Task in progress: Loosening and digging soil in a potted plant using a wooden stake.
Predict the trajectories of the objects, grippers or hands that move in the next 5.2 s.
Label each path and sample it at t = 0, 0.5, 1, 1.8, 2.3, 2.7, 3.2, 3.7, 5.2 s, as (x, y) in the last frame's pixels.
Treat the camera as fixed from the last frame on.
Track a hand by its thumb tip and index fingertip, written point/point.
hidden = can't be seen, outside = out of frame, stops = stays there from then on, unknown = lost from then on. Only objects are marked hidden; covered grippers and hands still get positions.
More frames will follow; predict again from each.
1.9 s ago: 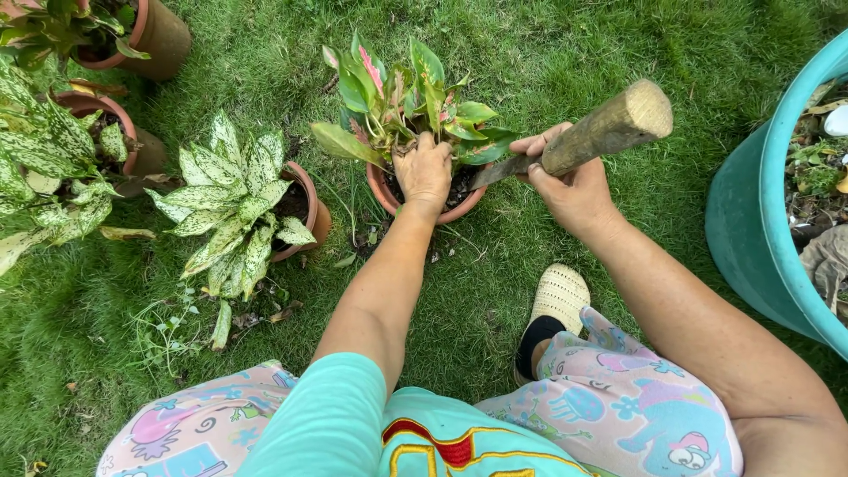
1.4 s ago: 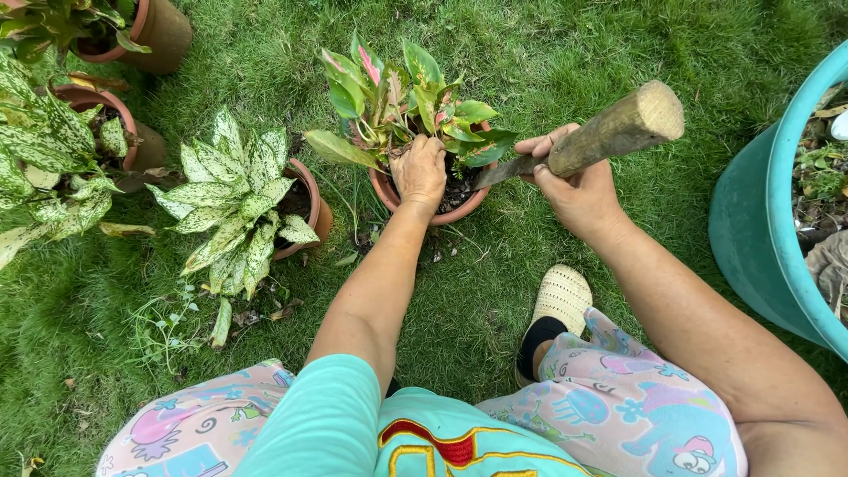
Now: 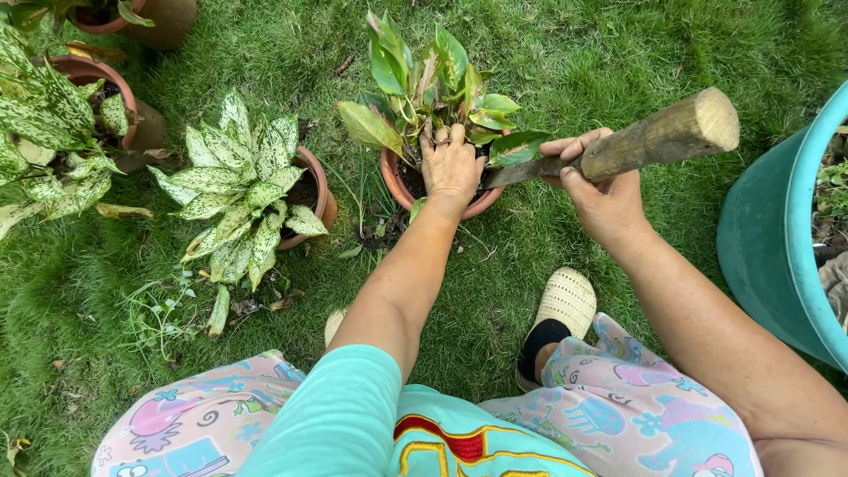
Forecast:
wooden-handled digging blade: (616, 148) (615, 155) (616, 160) (614, 148) (615, 142) (612, 154) (586, 167) (599, 159) (619, 137)
left hand: (483, 163)/(468, 156) (464, 160)/(466, 162) (459, 163)/(467, 162) (460, 170)/(468, 169) (463, 154)/(465, 150) (454, 137)/(456, 129) (462, 147)/(465, 141) (463, 140)/(460, 136) (454, 165)/(453, 164)
right hand: (564, 172)/(573, 153) (563, 174)/(571, 157) (564, 178)/(573, 161) (561, 168)/(570, 153) (555, 168)/(561, 154) (550, 175)/(558, 162) (540, 178)/(547, 168) (545, 179)/(553, 166) (557, 166)/(566, 151)

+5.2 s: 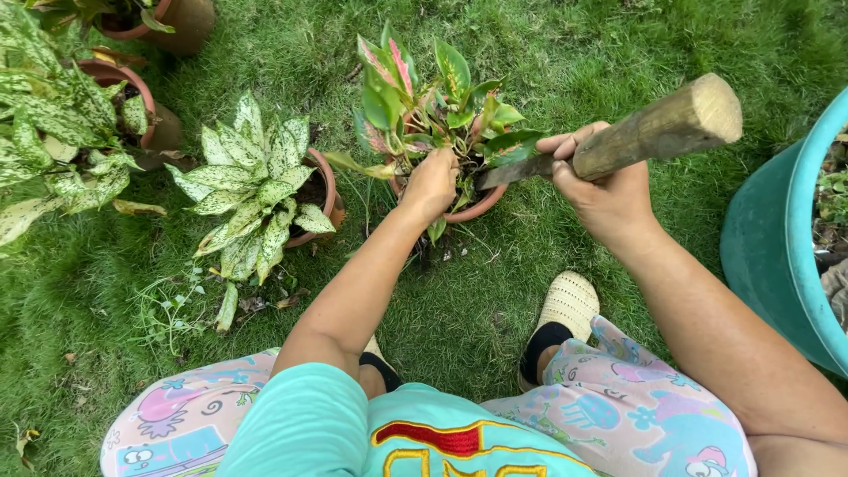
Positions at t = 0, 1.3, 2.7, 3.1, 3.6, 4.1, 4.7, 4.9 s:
wooden-handled digging blade: (612, 144) (614, 145) (542, 169) (501, 187) (495, 230) (480, 244) (473, 234) (473, 243)
left hand: (453, 169)/(452, 168) (441, 180)/(439, 177) (438, 189)/(438, 193) (399, 206)/(398, 181) (414, 193)/(423, 191) (421, 201)/(430, 199) (416, 213)/(424, 200) (407, 209)/(414, 178)
right hand: (553, 171)/(561, 157) (553, 168)/(561, 153) (494, 199)/(508, 182) (461, 217)/(473, 183) (458, 226)/(465, 224) (447, 241)/(444, 233) (437, 233)/(433, 223) (436, 231)/(437, 225)

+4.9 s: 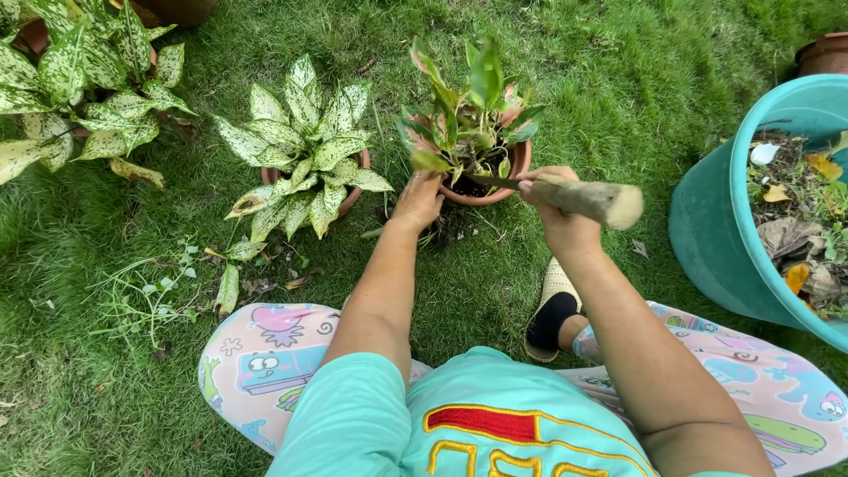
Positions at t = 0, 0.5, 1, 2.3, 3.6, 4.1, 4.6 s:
wooden-handled digging blade: (559, 195) (548, 190) (547, 188) (572, 187) (557, 227) (566, 225) (558, 224)
left hand: (443, 197)/(450, 170) (447, 198)/(453, 183) (440, 200)/(453, 189) (447, 204)/(461, 196) (442, 201)/(455, 192) stops
right hand: (523, 188)/(524, 182) (507, 182)/(508, 177) (512, 189)/(507, 181) (533, 200)/(530, 191) (532, 211)/(526, 207) (531, 211)/(529, 214) (522, 210)/(522, 208)

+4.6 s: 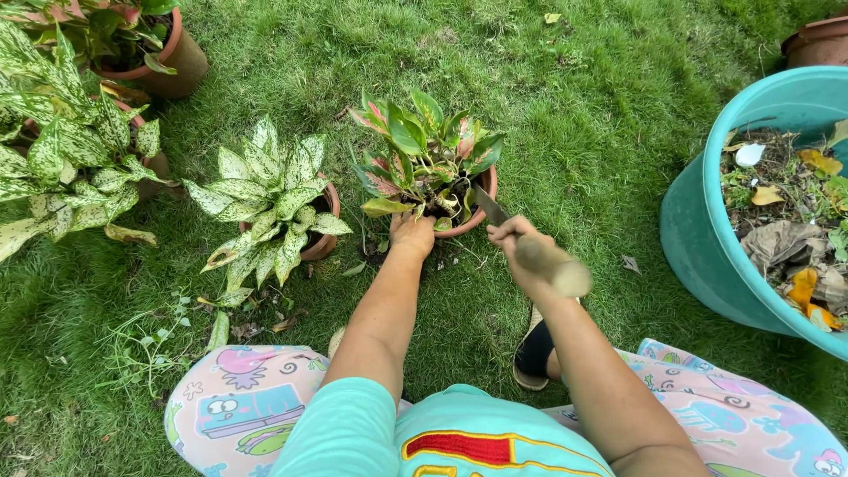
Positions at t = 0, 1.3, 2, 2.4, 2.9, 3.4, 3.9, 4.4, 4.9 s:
wooden-handled digging blade: (530, 248) (534, 244) (567, 227) (564, 222) (563, 221) (570, 224) (541, 227) (576, 222) (519, 238)
right hand: (493, 237)/(492, 236) (504, 229)/(503, 227) (529, 220)/(529, 216) (529, 215)/(528, 213) (531, 211)/(530, 210) (540, 211)/(540, 209) (508, 219)/(506, 216) (548, 211)/(549, 208) (494, 228)/(487, 228)

